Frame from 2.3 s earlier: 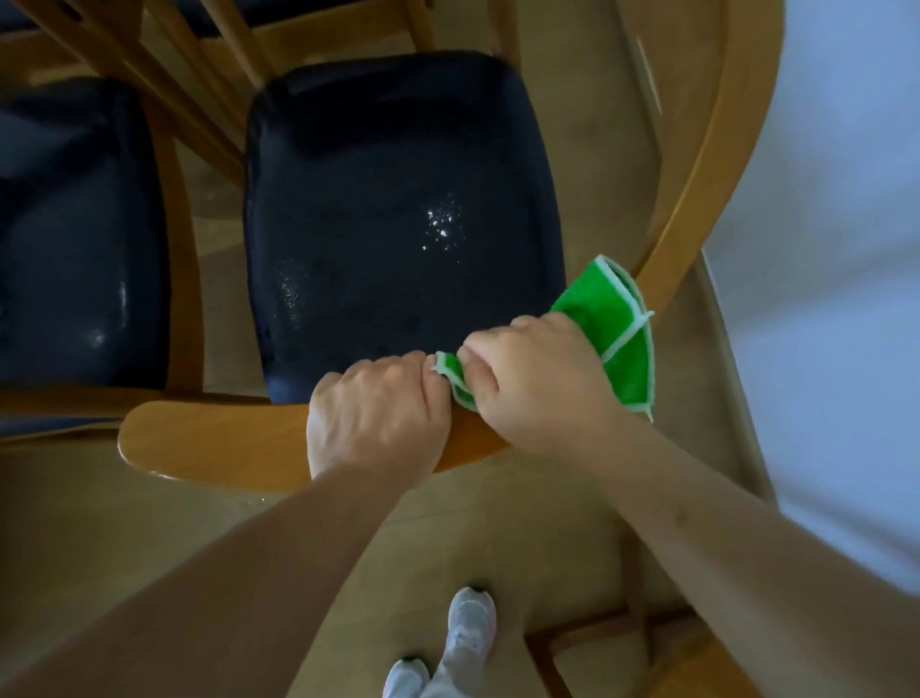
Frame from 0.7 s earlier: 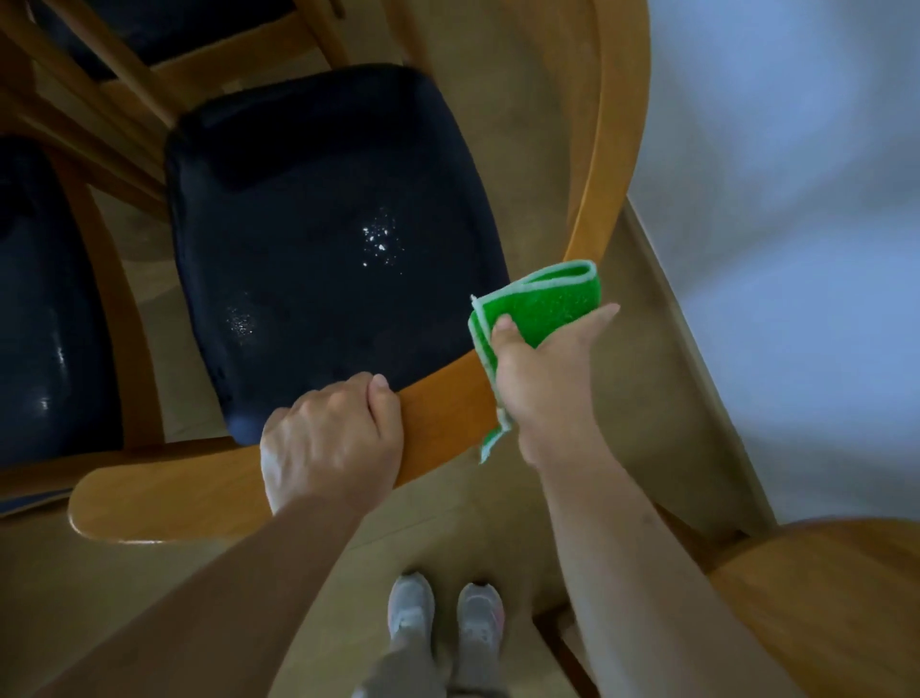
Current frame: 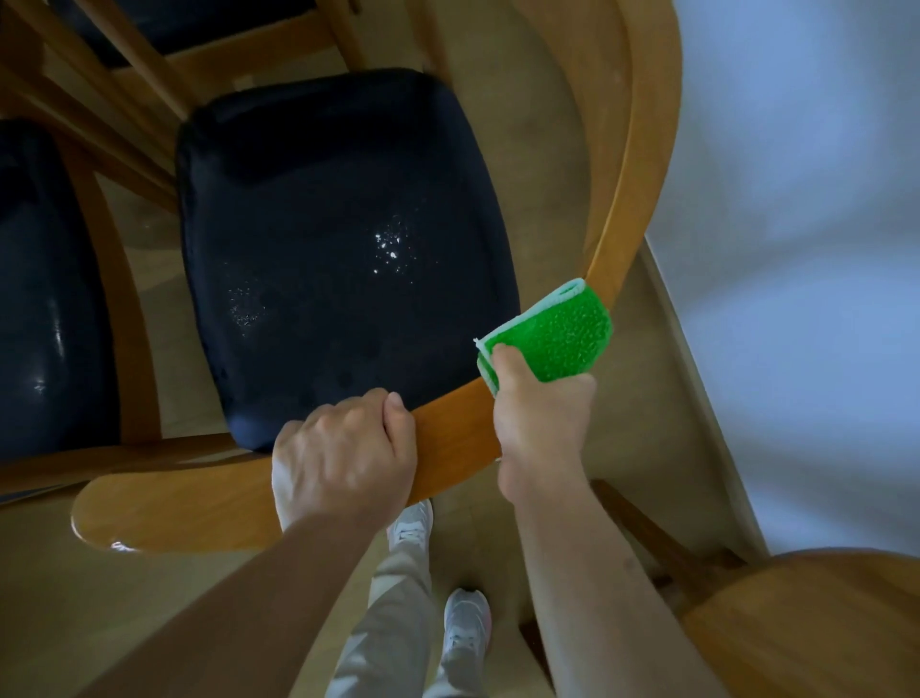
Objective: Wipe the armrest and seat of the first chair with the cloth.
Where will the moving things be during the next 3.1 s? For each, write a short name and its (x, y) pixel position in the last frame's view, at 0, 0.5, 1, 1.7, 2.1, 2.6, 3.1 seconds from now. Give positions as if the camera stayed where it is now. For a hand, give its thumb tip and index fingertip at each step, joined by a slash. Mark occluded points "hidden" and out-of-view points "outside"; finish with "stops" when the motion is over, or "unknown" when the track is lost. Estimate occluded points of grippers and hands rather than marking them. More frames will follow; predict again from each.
green cleaning cloth with white trim: (549, 337) (626, 188) (583, 299) (565, 308) (630, 45) (609, 228) (643, 53)
left hand: (383, 395)/(385, 442) (385, 396)/(389, 438) (392, 392)/(397, 435) (493, 336)/(482, 384) (583, 279)/(571, 328) (573, 318)/(559, 350) (577, 292)/(567, 339)
right hand: (495, 354)/(537, 359) (571, 222)/(634, 191) (534, 323)/(575, 325) (530, 326)/(639, 291) (613, 64)/outside (583, 253)/(633, 197) (700, 15)/(633, 38)

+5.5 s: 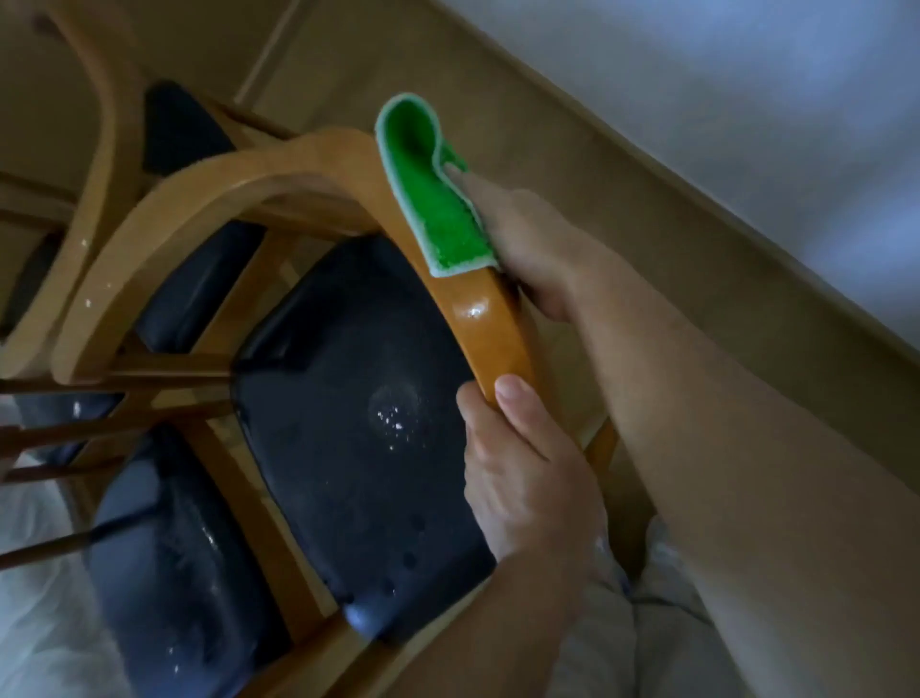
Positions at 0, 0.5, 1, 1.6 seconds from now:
green cleaning cloth with white trim: (431, 194) (432, 251) (510, 317) (495, 238)
right hand: (440, 189)/(416, 240) (433, 191)/(396, 195) (476, 298)/(450, 286) (461, 205)/(456, 266)

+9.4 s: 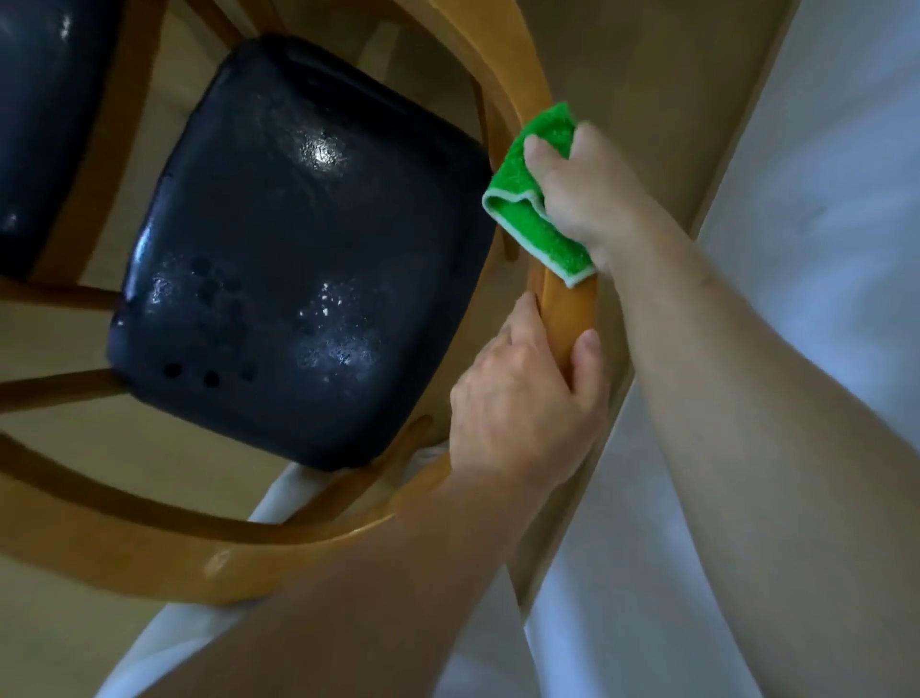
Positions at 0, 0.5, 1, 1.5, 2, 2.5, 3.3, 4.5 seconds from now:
green cleaning cloth with white trim: (532, 194) (549, 288) (534, 181) (528, 258) (528, 282) (527, 196) (553, 255) (541, 271)
left hand: (596, 323)/(540, 284) (612, 354)/(554, 326) (597, 345)/(547, 299) (598, 352)/(545, 339) (595, 357)/(549, 350) (599, 351)/(555, 338) (596, 353)/(554, 342) (598, 352)/(547, 334)
right hand: (529, 128)/(538, 145) (530, 231)/(563, 257) (508, 120)/(541, 110) (506, 261)/(546, 275) (479, 295)/(531, 299) (507, 213)/(491, 161) (567, 198)/(529, 239) (538, 210)/(576, 242)

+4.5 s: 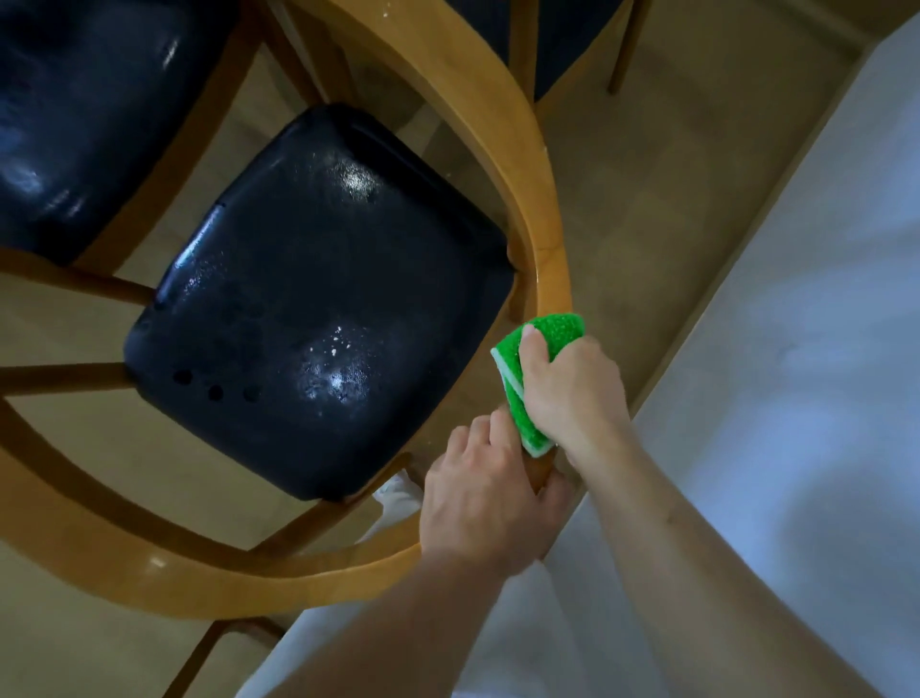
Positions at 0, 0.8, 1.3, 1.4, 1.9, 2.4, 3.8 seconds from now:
green cleaning cloth with white trim: (529, 371) (561, 289) (481, 128) (473, 116) (484, 151) (477, 114) (425, 24)
left hand: (562, 462)/(522, 434) (579, 323)/(546, 304) (555, 258)/(544, 251) (556, 243)/(542, 240) (555, 202)/(529, 213) (558, 203)/(530, 217) (567, 196)/(525, 200)
right hand: (535, 323)/(565, 350) (562, 274)/(541, 308) (476, 57)/(489, 75) (465, 41)/(477, 66) (468, 91)/(500, 95) (455, 84)/(484, 57) (415, 90)/(419, 1)

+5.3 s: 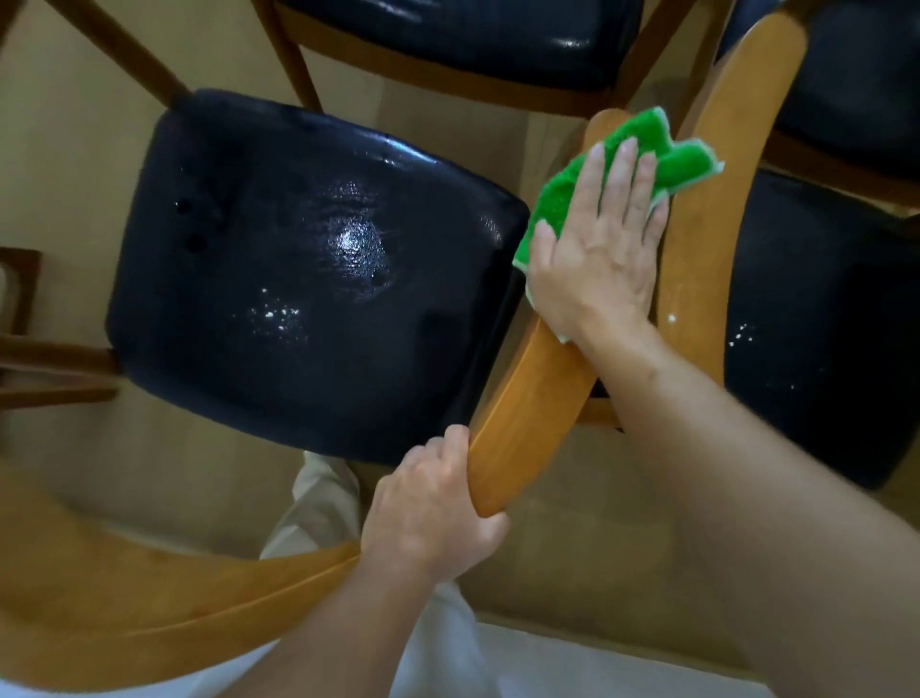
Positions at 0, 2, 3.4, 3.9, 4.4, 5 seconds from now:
green cleaning cloth with white trim: (604, 187) (612, 168) (529, 151) (393, 258) (332, 199) (275, 223)
left hand: (514, 509)/(475, 449) (494, 510)/(477, 490) (426, 361)/(414, 403) (329, 280)/(324, 261) (297, 172)/(293, 177) (226, 229)/(230, 219)
right hand: (542, 228)/(607, 153) (551, 233)/(594, 147) (551, 62)/(554, 36) (372, 266)/(376, 243) (323, 182)/(337, 171) (326, 236)/(329, 208)

